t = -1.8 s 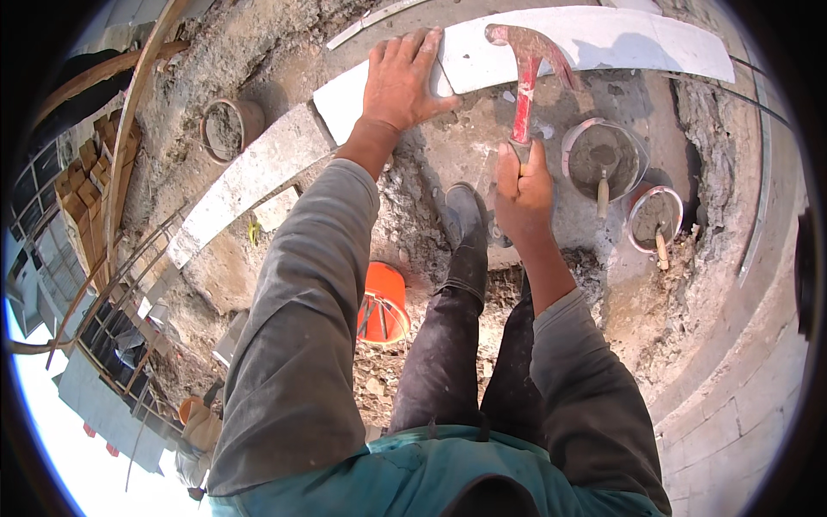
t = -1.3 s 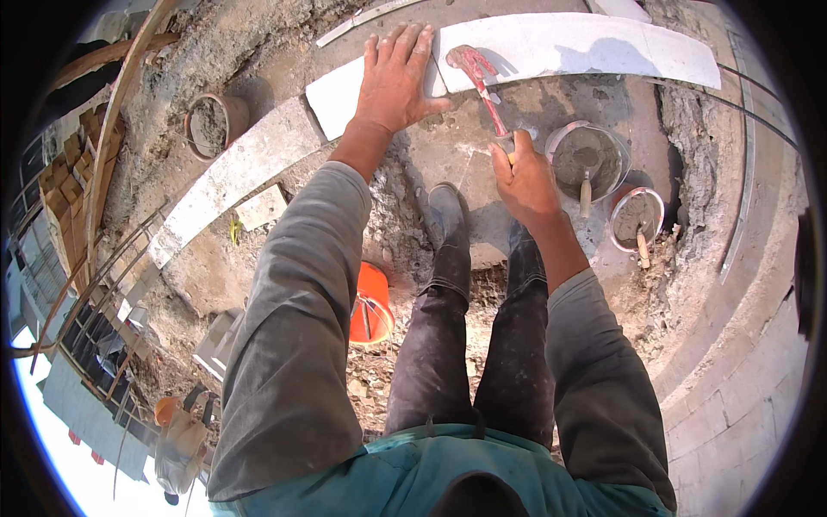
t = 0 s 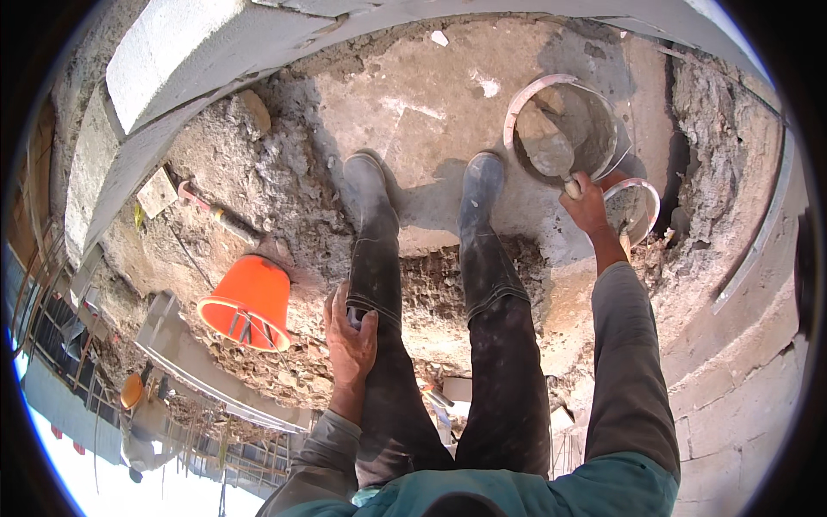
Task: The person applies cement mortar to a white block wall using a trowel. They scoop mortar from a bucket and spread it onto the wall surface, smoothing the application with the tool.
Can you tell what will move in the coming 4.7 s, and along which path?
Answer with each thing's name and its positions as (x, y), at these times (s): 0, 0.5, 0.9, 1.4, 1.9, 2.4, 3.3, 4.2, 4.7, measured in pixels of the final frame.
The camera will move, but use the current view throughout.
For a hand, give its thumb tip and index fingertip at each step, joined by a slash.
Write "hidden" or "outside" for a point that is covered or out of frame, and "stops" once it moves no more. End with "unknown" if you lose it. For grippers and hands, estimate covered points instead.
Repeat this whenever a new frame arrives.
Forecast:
wooden-handled mortar trowel: (556, 160) (420, 152) (200, 70) (168, 120) (214, 98) (158, 118) (194, 64) (315, 6) (292, 25)
left hand: (373, 311)/(345, 283) (401, 346)/(372, 320) (385, 338)/(364, 314) (387, 337)/(369, 313) (384, 337)/(365, 314) (390, 337)/(373, 313) (130, 121)/(105, 162) (130, 154)/(100, 189) (131, 154)/(99, 188)
right hand: (564, 191)/(570, 176) (449, 215)/(437, 163) (211, 155)/(228, 84) (186, 234)/(174, 161) (221, 206)/(179, 138) (184, 232)/(164, 163) (171, 61)/(191, 17) outside outside

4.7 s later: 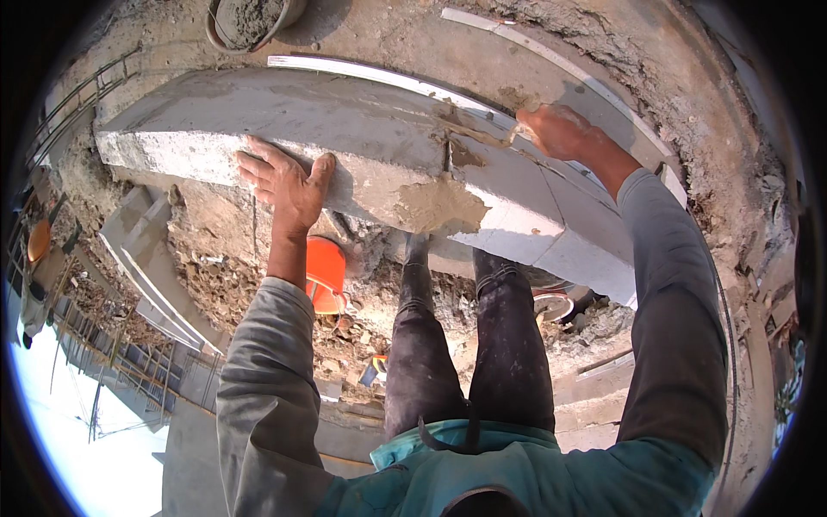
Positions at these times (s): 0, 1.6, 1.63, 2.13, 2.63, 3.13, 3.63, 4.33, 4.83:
wooden-handled mortar trowel: (481, 134) (474, 143) (479, 147) (549, 309) (528, 262) (573, 312) (480, 156) (478, 156) (548, 162)
left hand: (330, 157)/(246, 143) (336, 140)/(252, 128) (336, 138)/(252, 127) (295, 112)/(222, 109) (223, 100)/(225, 107) (313, 118)/(235, 109) (347, 148)/(260, 131) (342, 147)/(256, 133) (329, 145)/(249, 132)
right hand: (538, 137)/(528, 122) (542, 140)/(517, 124) (551, 147)/(524, 127) (542, 343)/(552, 330) (524, 284)/(530, 273) (583, 322)/(591, 312) (565, 179)/(551, 169) (555, 152)/(533, 131) (599, 169)/(586, 154)

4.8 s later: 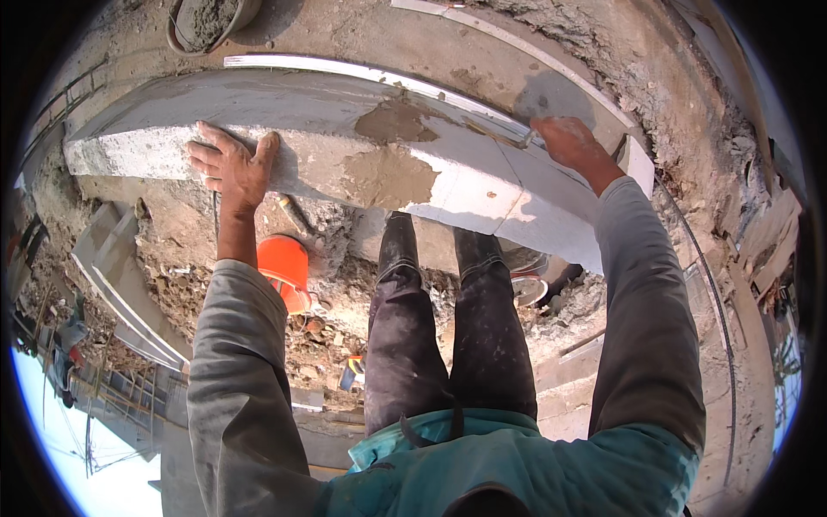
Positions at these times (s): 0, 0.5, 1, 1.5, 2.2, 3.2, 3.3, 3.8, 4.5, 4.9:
wooden-handled mortar trowel: (500, 134) (461, 125) (410, 114) (417, 100) (443, 124) (513, 145) (549, 166) (556, 296) (484, 237) (530, 294)
left hand: (275, 135)/(199, 129) (271, 138)/(195, 133) (277, 141)/(198, 134) (278, 144)/(198, 136) (280, 139)/(200, 134) (246, 137)/(180, 131) (248, 133)/(181, 129) (233, 118)/(172, 119) (165, 103)/(166, 109) (236, 134)/(182, 130)
right hand: (553, 135)/(539, 123) (513, 119)/(504, 115) (466, 101)/(451, 93) (480, 100)/(457, 86) (504, 121)/(487, 104) (546, 153)/(544, 153) (576, 173)/(576, 174) (568, 337)/(574, 321) (479, 262)/(483, 255) (517, 306)/(524, 298)

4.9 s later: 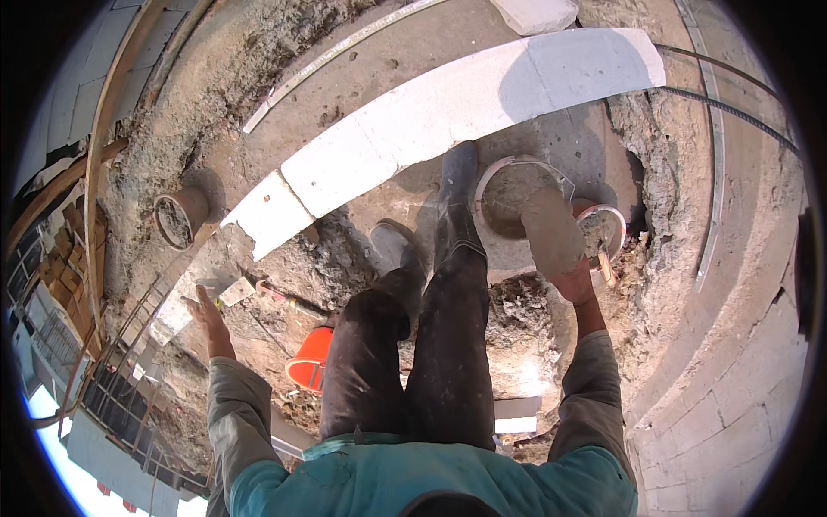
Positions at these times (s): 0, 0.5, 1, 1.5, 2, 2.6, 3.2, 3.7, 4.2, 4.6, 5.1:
wooden-handled mortar trowel: (553, 233) (564, 20) (532, 41) (519, 46) (566, 41) (514, 45) (509, 53) (572, 42) (523, 46) (503, 41) (519, 53)
left hand: (204, 282)/(187, 295) (334, 364)/(300, 370) (375, 380)/(340, 384) (370, 382)/(341, 384) unknown
right hand: (547, 260)/(551, 244) (617, 25)/(597, 13) (575, 11)/(561, 14) (545, 18)/(529, 18) (592, 6)/(583, 10) (544, 10)/(537, 12) (544, 18)/(529, 17) (598, 5)/(594, 10) (540, 11)/(536, 14) (520, 7)/(508, 11) (539, 20)/(524, 21)

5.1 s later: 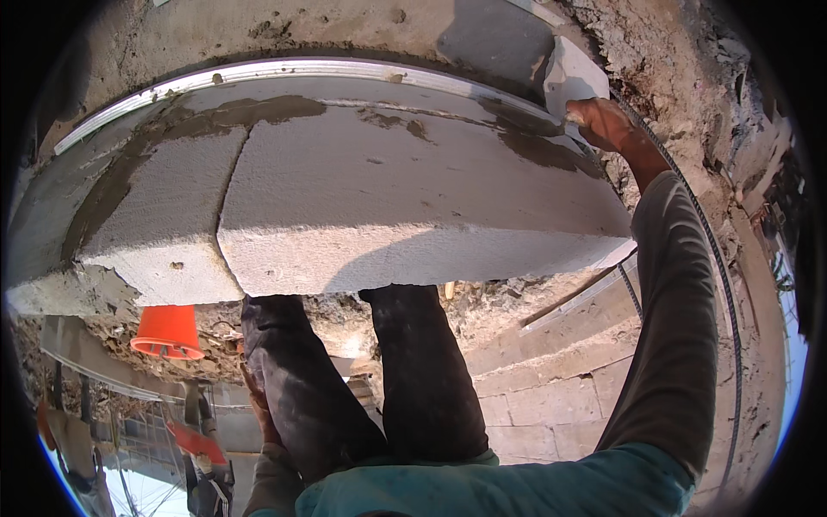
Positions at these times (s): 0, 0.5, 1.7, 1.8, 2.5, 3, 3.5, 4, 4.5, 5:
wooden-handled mortar trowel: (536, 123) (518, 138) (513, 125) (466, 120) (421, 253) (389, 223) (504, 341) (491, 113) (506, 121) (418, 103)
right hand: (586, 126)/(572, 110) (580, 148)/(565, 132) (577, 140)/(567, 128) (546, 130)/(529, 115) (427, 292)/(434, 283) (388, 250)/(393, 240) (503, 327)/(518, 322) (569, 126)/(562, 108) (573, 131)/(559, 116) (480, 84)/(469, 76)

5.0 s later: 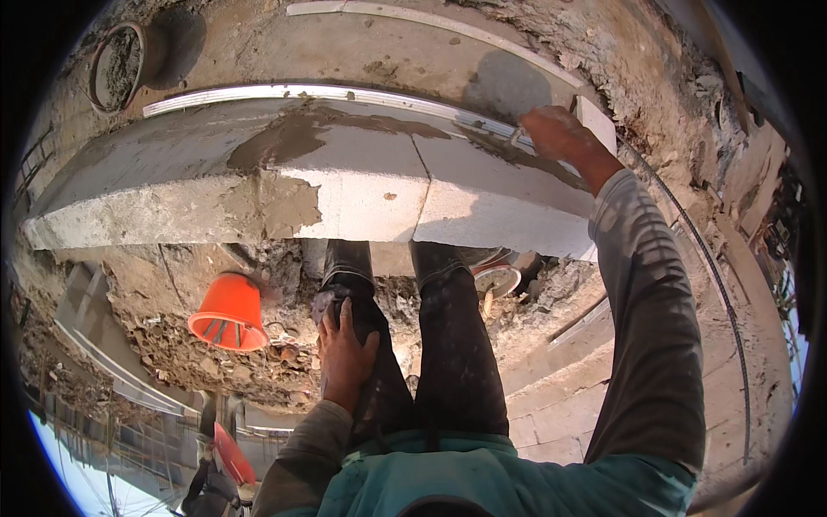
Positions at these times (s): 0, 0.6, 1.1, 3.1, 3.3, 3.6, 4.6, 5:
wooden-handled mortar trowel: (495, 143) (518, 152) (526, 145) (327, 112) (263, 114) (299, 120) (377, 110) (576, 170)
right hand: (535, 134)/(528, 128) (566, 158)/(555, 145) (567, 145)/(561, 140) (379, 94)/(375, 94) (329, 87)/(317, 84) (347, 93)/(325, 82) (410, 94)/(410, 94) (597, 163)/(594, 158)

